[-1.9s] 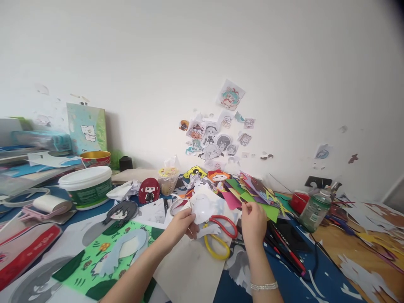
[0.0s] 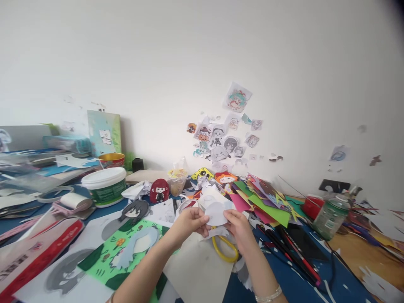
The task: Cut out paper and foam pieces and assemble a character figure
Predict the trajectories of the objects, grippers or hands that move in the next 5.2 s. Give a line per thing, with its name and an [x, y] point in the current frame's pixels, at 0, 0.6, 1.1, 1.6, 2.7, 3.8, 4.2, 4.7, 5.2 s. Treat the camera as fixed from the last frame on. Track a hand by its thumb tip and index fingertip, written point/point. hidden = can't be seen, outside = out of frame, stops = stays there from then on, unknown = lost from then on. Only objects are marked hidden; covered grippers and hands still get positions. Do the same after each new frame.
white oval paper template: [217, 214] [220, 208] [222, 210] [222, 209] [209, 217] [221, 213] [196, 269] [212, 298] [205, 294]
light blue foam hair cutout: [137, 245] [146, 244] [144, 242] [87, 263] [192, 229] [143, 238] [139, 240] stops
cream foam sheet: [199, 270] [199, 270] [199, 270] [199, 270] [199, 270] [199, 270] [199, 270] [195, 272] [191, 273]
left hand: [213, 215]/[205, 222] [141, 244]/[142, 232] [145, 238]/[144, 230] [94, 250]/[100, 245] [188, 233]/[184, 231] [162, 216]/[157, 213] [189, 249]/[181, 260] [176, 275]/[186, 261] [174, 259]/[177, 245]
right hand: [223, 212]/[223, 217] [226, 209]/[227, 215] [227, 209]/[227, 213] [226, 210]/[227, 216] [210, 227]/[205, 221] [226, 211]/[223, 218] [203, 252]/[201, 263] [222, 268]/[217, 276] [219, 285]/[211, 271]

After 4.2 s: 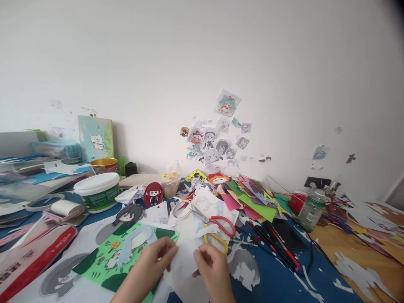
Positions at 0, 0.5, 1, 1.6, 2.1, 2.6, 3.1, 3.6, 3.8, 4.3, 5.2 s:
white oval paper template: [185, 259] [202, 275] [197, 271] [194, 287] [193, 285] [195, 278] stops
red and yellow scissors: [213, 226] [213, 226] [213, 226] [213, 226] [213, 226] [213, 226] [212, 225] [217, 223] [227, 218] [262, 283] [234, 295]
cream foam sheet: [189, 242] [186, 263] [185, 260] [194, 244] stops
left hand: [181, 247]/[175, 258] [170, 272]/[180, 259] [168, 258]/[171, 245] [183, 281]/[188, 263] [186, 289]/[191, 265] outside/[212, 281] [203, 296]/[210, 270] [199, 224]/[203, 222] [190, 222]/[192, 221] outside/[204, 277] [192, 295]/[204, 274]
right hand: [194, 248]/[193, 258] [211, 261]/[208, 270] [209, 276]/[202, 264] [209, 294]/[196, 286] [209, 292]/[195, 286] [231, 245]/[220, 234] [220, 234]/[220, 219] [225, 229]/[219, 205] [232, 223]/[229, 206] [253, 284]/[251, 280] [224, 275]/outside

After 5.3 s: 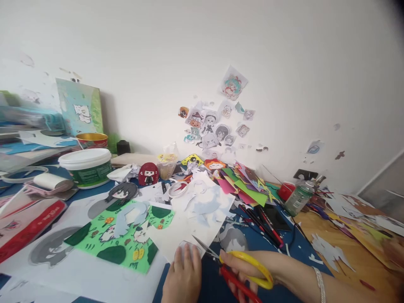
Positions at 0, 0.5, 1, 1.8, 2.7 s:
red and yellow scissors: [229, 264] [228, 266] [223, 263] [217, 259] [211, 252]
right hand: [216, 247]/[234, 293] [215, 248]/[225, 284] unknown

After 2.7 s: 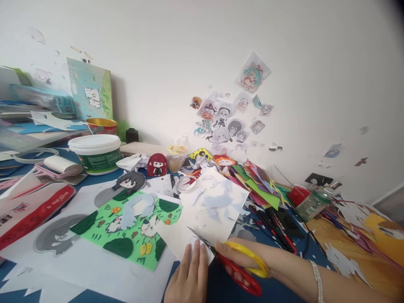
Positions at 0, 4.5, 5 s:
red and yellow scissors: [226, 256] [206, 234] [215, 215]
right hand: [211, 238]/[228, 269] [221, 252]/[203, 239] unknown

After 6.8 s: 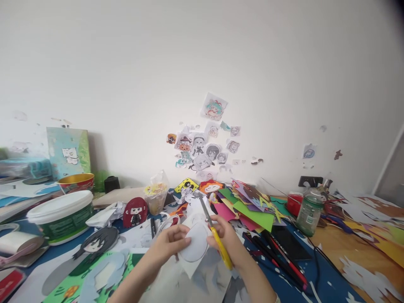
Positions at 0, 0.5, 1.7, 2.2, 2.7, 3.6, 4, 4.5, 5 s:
white oval paper template: [194, 242] [191, 233] [179, 223] [179, 226] [178, 230] [179, 225] stops
red and yellow scissors: [214, 231] [216, 228] [203, 243] stops
left hand: [195, 241]/[193, 240] [202, 238]/[201, 243] [190, 217]/[192, 231] [187, 219]/[188, 224] [191, 224]/[190, 227] [192, 221]/[192, 228] [195, 222]/[194, 234] [189, 217]/[185, 237] [191, 218]/[188, 232]
right hand: [204, 240]/[208, 223] [203, 231]/[209, 218] [192, 255]/[191, 236] [195, 253]/[190, 245] [196, 250]/[189, 244] [201, 249]/[193, 244] [202, 248]/[195, 243] [197, 251]/[193, 247] [199, 249]/[195, 247]

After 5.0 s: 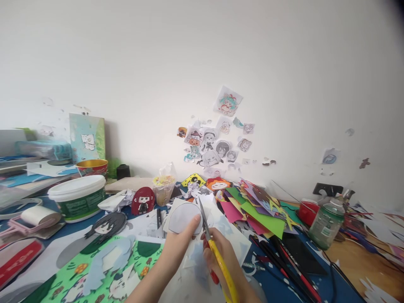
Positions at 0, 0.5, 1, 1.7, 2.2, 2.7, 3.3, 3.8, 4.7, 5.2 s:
white oval paper template: [184, 219] [186, 219] [186, 218] [189, 219] [191, 220] [191, 221] [189, 223] [186, 225] [188, 233] [183, 227]
left hand: [199, 213]/[194, 226] [201, 213]/[198, 230] [204, 215]/[202, 228] [203, 216]/[202, 228] [204, 215]/[198, 228] [201, 215]/[197, 226] [199, 214]/[196, 218] [200, 217]/[197, 217] [202, 222]/[198, 227] [196, 216]/[195, 221]
right hand: [206, 246]/[200, 242] [206, 245]/[201, 241] [205, 243]/[202, 241] [207, 243]/[202, 239] [205, 245]/[200, 239] [203, 247]/[200, 239] [202, 249]/[201, 236] [202, 248]/[205, 223] [202, 248]/[204, 223] [201, 255]/[201, 228]

